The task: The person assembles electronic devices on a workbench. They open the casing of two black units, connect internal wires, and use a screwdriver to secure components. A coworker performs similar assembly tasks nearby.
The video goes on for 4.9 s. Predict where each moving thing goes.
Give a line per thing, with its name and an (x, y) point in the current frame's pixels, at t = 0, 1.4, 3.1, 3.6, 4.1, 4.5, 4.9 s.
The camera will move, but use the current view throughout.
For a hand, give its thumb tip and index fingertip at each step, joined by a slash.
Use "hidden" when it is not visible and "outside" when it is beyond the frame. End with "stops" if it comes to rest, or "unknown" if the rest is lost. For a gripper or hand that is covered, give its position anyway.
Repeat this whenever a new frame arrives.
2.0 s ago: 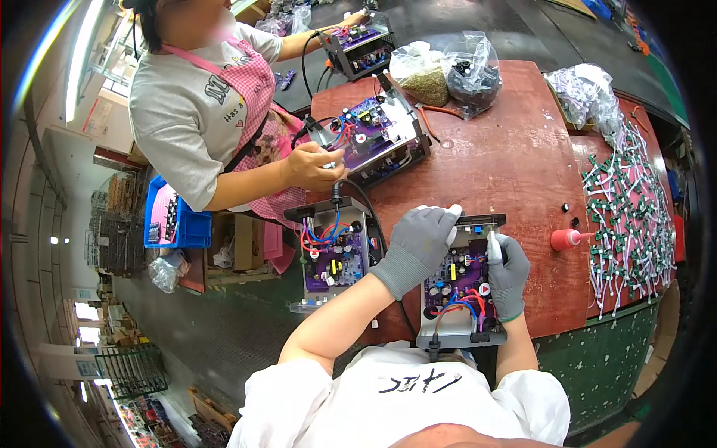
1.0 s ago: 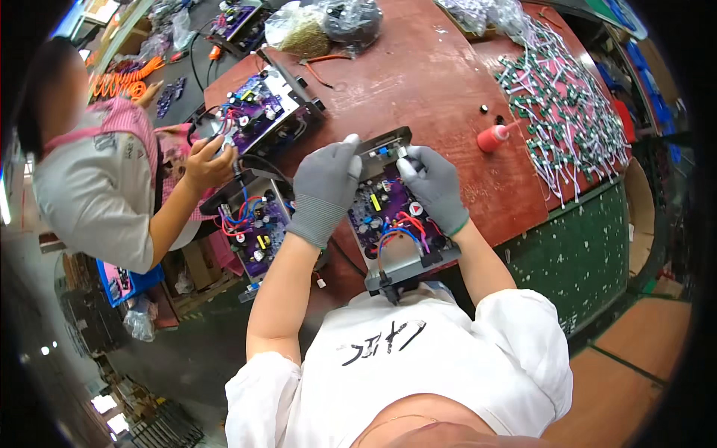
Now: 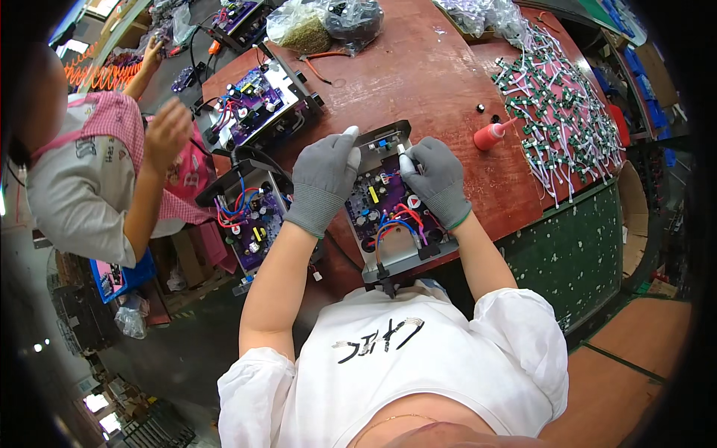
left hand: (356, 151)/(354, 129) (382, 161)/(385, 123) (389, 157)/(384, 124) (393, 151)/(386, 124) (377, 162)/(350, 124) (381, 167)/(354, 126) (382, 167)/(356, 126)
right hand: (406, 158)/(414, 162) (402, 156)/(411, 157) (418, 140)/(407, 111) (403, 157)/(402, 118) (398, 146)/(401, 112) stops

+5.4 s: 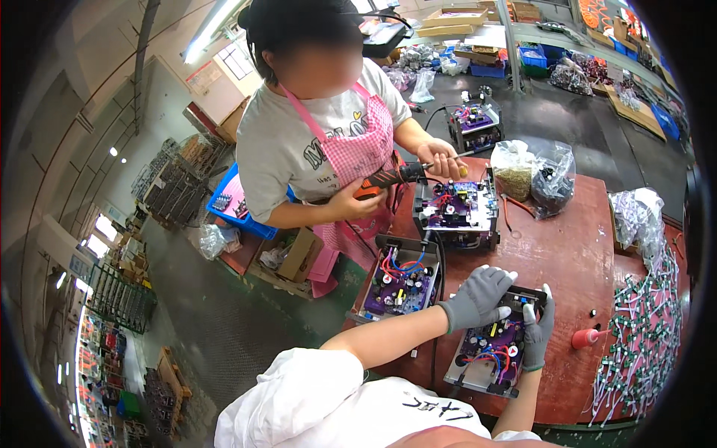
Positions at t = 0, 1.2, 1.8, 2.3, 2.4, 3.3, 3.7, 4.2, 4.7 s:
left hand: (507, 312)/(514, 275) (507, 311)/(512, 277) (505, 309)/(511, 281) (507, 309)/(505, 289) (507, 309)/(505, 289) (512, 307)/(508, 292) (515, 307)/(511, 291) (504, 302)/(511, 277) (488, 250)/(496, 254)
right hand: (527, 309)/(544, 287) (499, 254)/(498, 256) (499, 248)/(508, 253) (493, 260)/(501, 262) (493, 261)/(501, 262) (498, 267)/(507, 265) (501, 267)/(509, 267) (523, 235)/(526, 236) (539, 347)/(540, 333)

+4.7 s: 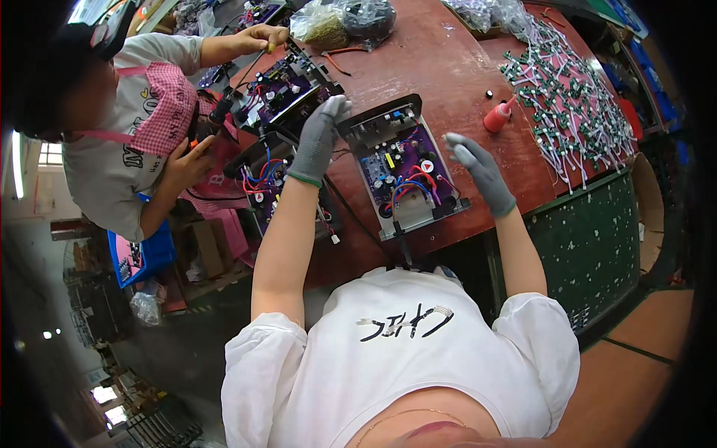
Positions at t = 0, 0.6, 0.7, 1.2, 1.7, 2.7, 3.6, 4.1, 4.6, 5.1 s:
open black metal unit with purple circuit board: (401, 166) (401, 166) (401, 166) (396, 168) (407, 189) (401, 190) (419, 186) (413, 186) (401, 182) (410, 182)
left hand: (331, 98)/(345, 99) (344, 162)/(335, 137) (348, 161)/(342, 139) (344, 149)/(348, 136) (353, 169)/(358, 157) (313, 274)/(318, 256) (398, 180)/(405, 175) (393, 179)/(396, 175) (372, 178)/(379, 168) (391, 187)/(388, 172)
right hand: (459, 149)/(449, 136) (457, 216)/(455, 194) (455, 218)/(456, 195) (420, 224)/(420, 216) (459, 234)/(461, 230) (397, 163)/(397, 158) (410, 163)/(408, 161) (414, 175)/(403, 167) (411, 179)/(397, 168) (418, 168)/(412, 160)

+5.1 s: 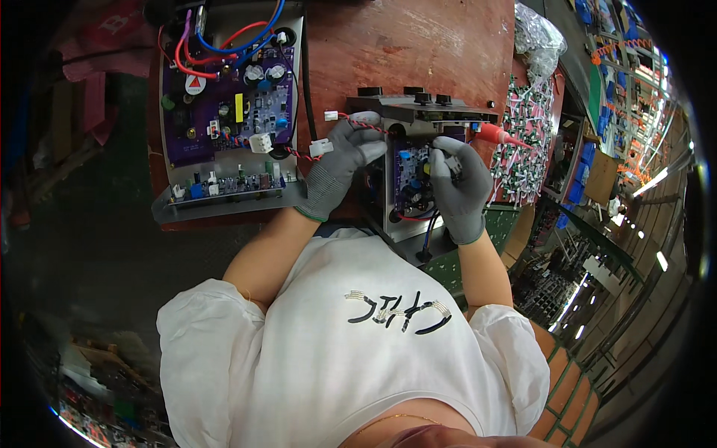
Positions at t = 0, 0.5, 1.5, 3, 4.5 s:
open black metal unit with purple circuit board: (425, 168) (426, 171) (433, 186) (424, 165) (423, 179)
left hand: (378, 145)/(374, 118) (374, 155)/(381, 133) (379, 153)/(384, 135) (371, 145)/(380, 139) (399, 150)/(393, 124)
right hand: (436, 156)/(438, 145) (451, 148)/(451, 137) (442, 152)/(442, 138) (414, 190)/(413, 172) (425, 158)/(441, 138)

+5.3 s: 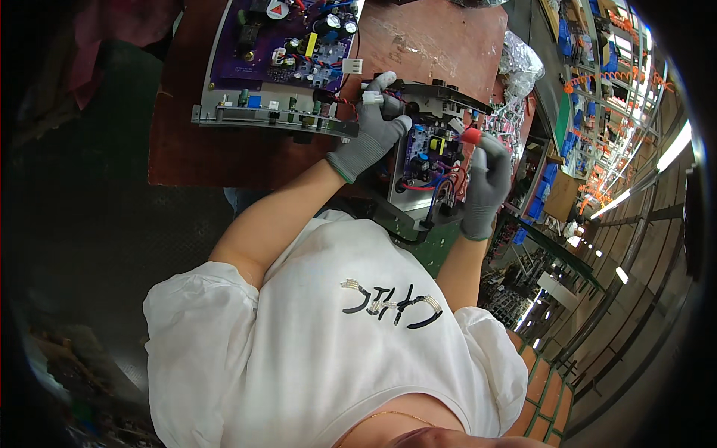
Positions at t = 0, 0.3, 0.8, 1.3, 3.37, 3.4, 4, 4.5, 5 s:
open black metal unit with purple circuit board: (434, 157) (428, 159) (425, 149) (418, 145) (430, 145) (432, 146) (439, 149) (459, 186) (430, 144)
left hand: (405, 122)/(391, 77) (397, 121)/(388, 78) (389, 118)/(372, 76) (393, 118)/(377, 73) (389, 128)/(404, 113) (385, 134)/(405, 127) (404, 119)/(401, 116) (395, 106)/(404, 85) (391, 117)/(394, 95)
right hand: (479, 152)/(481, 139) (496, 178)/(495, 170) (434, 136)/(437, 127) (437, 111)/(436, 112) (372, 170)/(389, 136) (370, 171)/(387, 137) (410, 168)/(398, 142) (401, 212)/(389, 122) (386, 222)/(364, 185)

